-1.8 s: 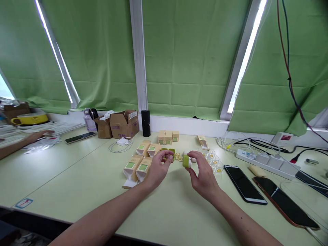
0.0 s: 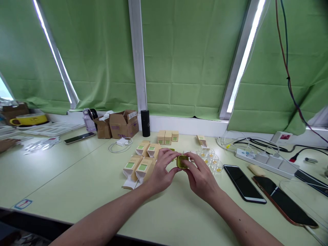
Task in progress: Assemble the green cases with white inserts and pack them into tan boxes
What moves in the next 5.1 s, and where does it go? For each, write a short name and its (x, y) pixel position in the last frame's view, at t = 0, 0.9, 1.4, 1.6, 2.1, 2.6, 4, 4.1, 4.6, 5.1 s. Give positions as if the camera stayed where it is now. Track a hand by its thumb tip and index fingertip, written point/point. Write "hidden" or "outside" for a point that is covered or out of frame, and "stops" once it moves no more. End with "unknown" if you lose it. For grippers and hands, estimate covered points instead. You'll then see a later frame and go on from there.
green plastic case: (182, 162) (182, 162) (180, 158) (179, 160) (182, 161) (183, 162) (174, 154) stops
left hand: (180, 166)/(182, 156) (180, 166)/(182, 155) (179, 160)/(178, 156) (178, 156)/(176, 163) (177, 157)/(177, 164) (180, 169)/(182, 153) (175, 158)/(173, 149) (174, 157)/(173, 149) (174, 157)/(174, 150) (174, 157)/(175, 151)
right hand: (188, 167)/(180, 162) (188, 167)/(179, 162) (189, 167)/(184, 154) (187, 168)/(182, 156) (184, 166)/(184, 156) (187, 165)/(183, 156) (188, 159)/(187, 157) (190, 156)/(187, 157) (194, 157)/(190, 154) (190, 161)/(189, 153)

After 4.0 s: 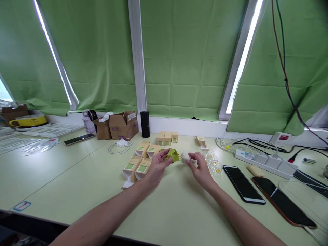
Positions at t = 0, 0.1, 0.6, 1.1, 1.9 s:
left hand: (174, 159)/(172, 150) (173, 158)/(172, 150) (172, 158)/(173, 151) (173, 158)/(174, 152) (177, 157)/(177, 158)

